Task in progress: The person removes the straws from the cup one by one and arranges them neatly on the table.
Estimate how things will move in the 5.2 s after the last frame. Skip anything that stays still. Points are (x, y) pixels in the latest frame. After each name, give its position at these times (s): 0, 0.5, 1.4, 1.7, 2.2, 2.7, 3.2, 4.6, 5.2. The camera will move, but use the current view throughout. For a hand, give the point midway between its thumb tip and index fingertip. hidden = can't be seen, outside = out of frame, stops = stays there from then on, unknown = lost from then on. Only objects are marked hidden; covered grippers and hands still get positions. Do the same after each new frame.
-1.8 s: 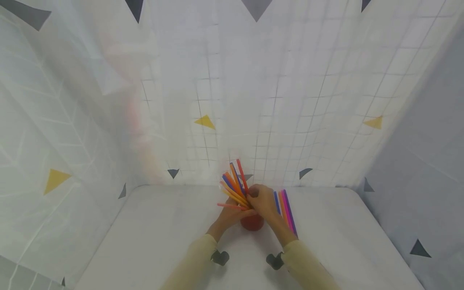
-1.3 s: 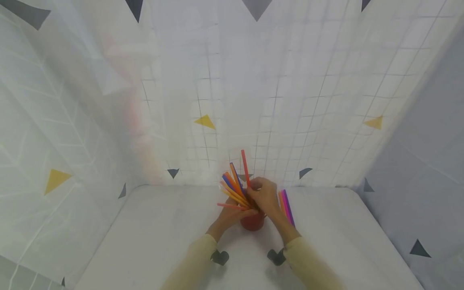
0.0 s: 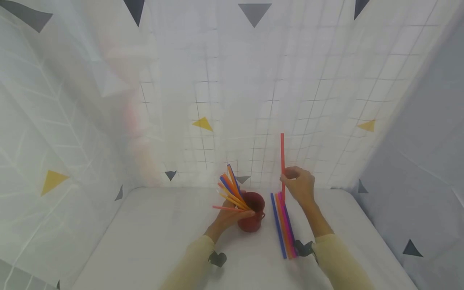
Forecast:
red straw: (283, 168) (289, 193) (293, 215) (293, 218) stops
right hand: (287, 172) (295, 192) (299, 213) (299, 216) (299, 218) (298, 219) (295, 205) (246, 196) (246, 198)

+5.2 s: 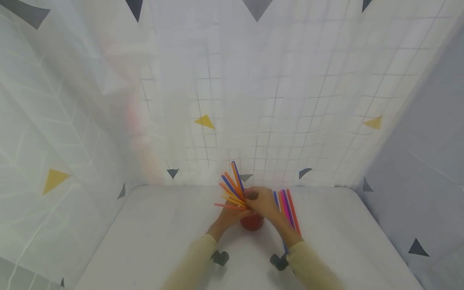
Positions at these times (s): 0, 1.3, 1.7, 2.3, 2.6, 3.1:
orange straw: hidden (239, 194) (239, 194) (240, 191) (245, 185) (258, 167)
right hand: (248, 196) (247, 198) (247, 199) (247, 197) (251, 187) (263, 172)

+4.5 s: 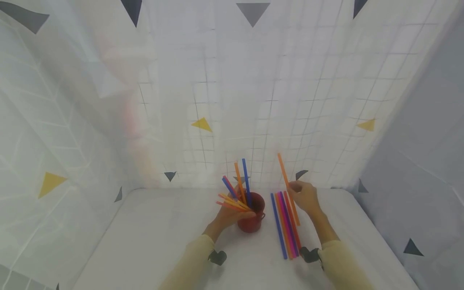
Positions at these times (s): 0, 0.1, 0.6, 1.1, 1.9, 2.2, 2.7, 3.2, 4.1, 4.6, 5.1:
orange straw: (289, 188) (290, 192) (295, 205) (296, 214) (296, 220) stops
right hand: (293, 186) (295, 189) (301, 204) (302, 211) (302, 216) (302, 217) (299, 217) (300, 212) (274, 182) (259, 184) (253, 186)

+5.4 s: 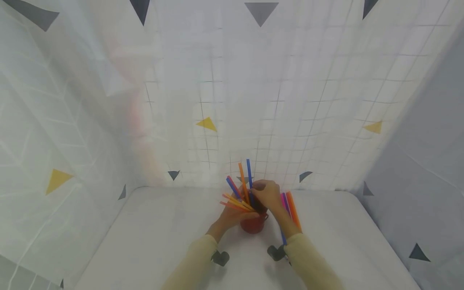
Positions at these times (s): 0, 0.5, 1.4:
blue straw: (251, 186) (252, 187) (259, 170)
right hand: (256, 187) (256, 188) (265, 165)

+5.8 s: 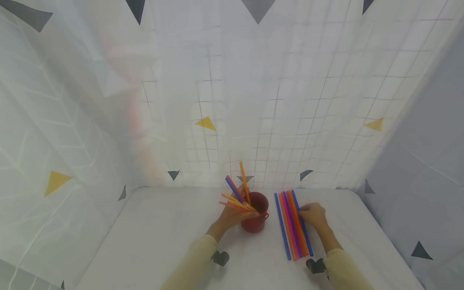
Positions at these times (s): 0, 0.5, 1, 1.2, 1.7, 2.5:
right hand: (306, 212) (306, 212) (300, 200) (294, 194) (274, 178) (250, 177)

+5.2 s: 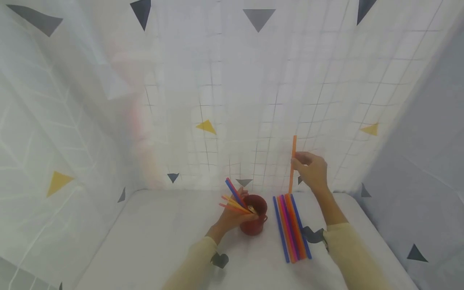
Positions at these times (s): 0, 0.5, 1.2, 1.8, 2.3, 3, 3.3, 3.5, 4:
orange straw: (292, 169) (305, 196) (306, 218) (307, 224) (305, 224) (304, 224) (305, 227) (305, 227) hidden
right hand: (299, 156) (308, 176) (308, 200) (309, 207) (306, 207) (304, 207) (297, 197) (290, 189) (268, 180)

